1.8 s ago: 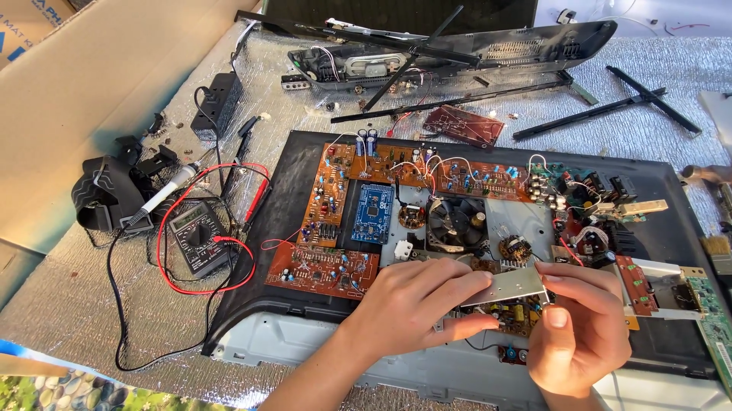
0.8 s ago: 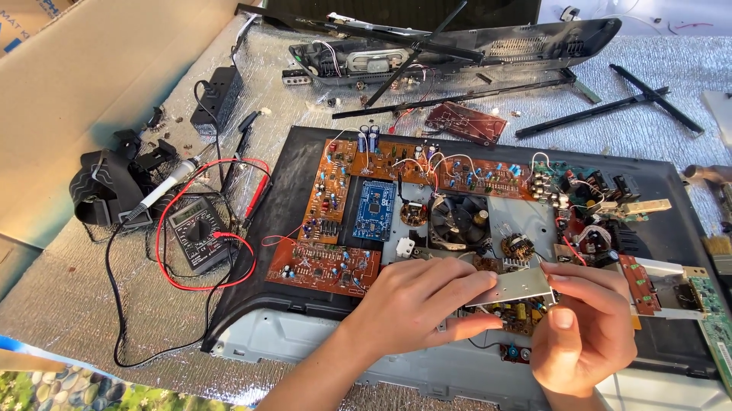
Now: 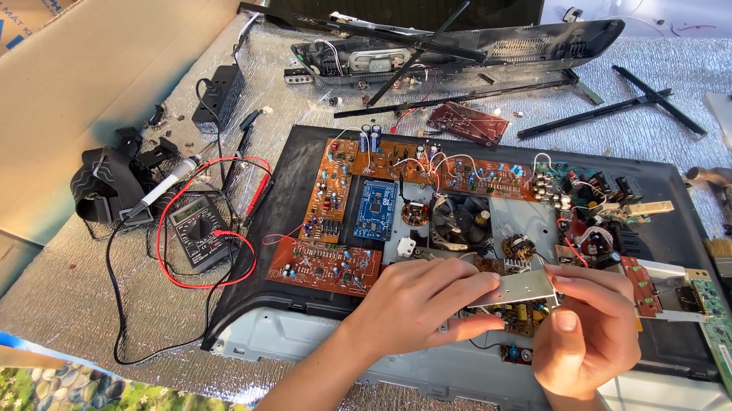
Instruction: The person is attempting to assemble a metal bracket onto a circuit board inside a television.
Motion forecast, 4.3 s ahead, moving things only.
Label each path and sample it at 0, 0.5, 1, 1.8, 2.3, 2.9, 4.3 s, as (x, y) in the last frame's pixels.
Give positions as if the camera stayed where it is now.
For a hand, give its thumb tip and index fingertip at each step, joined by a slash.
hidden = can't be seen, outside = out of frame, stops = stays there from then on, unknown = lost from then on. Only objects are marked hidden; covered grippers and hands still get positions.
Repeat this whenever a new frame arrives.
silver metal bracket: (509, 289) (509, 290) (511, 288) (489, 294) (481, 287) (479, 281) (483, 280)
left hand: (498, 325)/(493, 284) (497, 323)/(494, 284) (497, 321)/(494, 282) (482, 275)/(481, 260) (477, 285)/(466, 265) (486, 307)/(472, 259) (485, 322)/(468, 273)
right hand: (568, 306)/(564, 283) (568, 307)/(565, 284) (568, 302)/(563, 280) (524, 346)/(534, 300) (502, 341)/(529, 290) (508, 320)/(524, 276) (513, 289)/(530, 264)

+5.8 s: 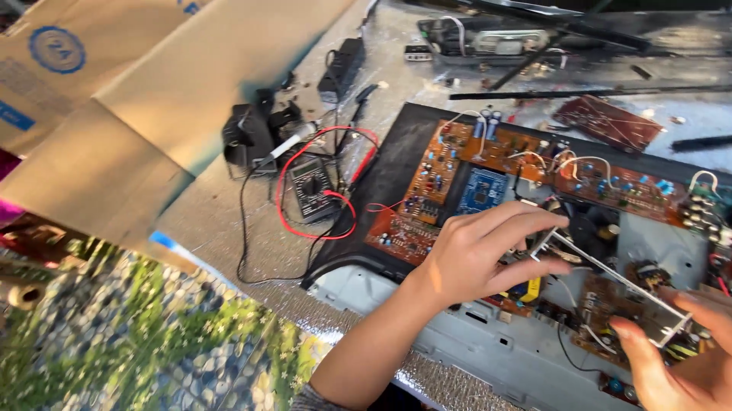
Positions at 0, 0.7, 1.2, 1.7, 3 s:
silver metal bracket: (615, 277) (405, 129) (375, 102) hidden (369, 103)
left hand: (562, 272)/(562, 222) (413, 139)/(378, 120) (395, 84)/(361, 86) (386, 77)/(358, 82) (306, 184)/(275, 178)
right hand: (621, 317)/(676, 290) (640, 319)/(655, 289) (626, 330)/(638, 294) (629, 353)/(637, 308) (603, 330)/(603, 309)

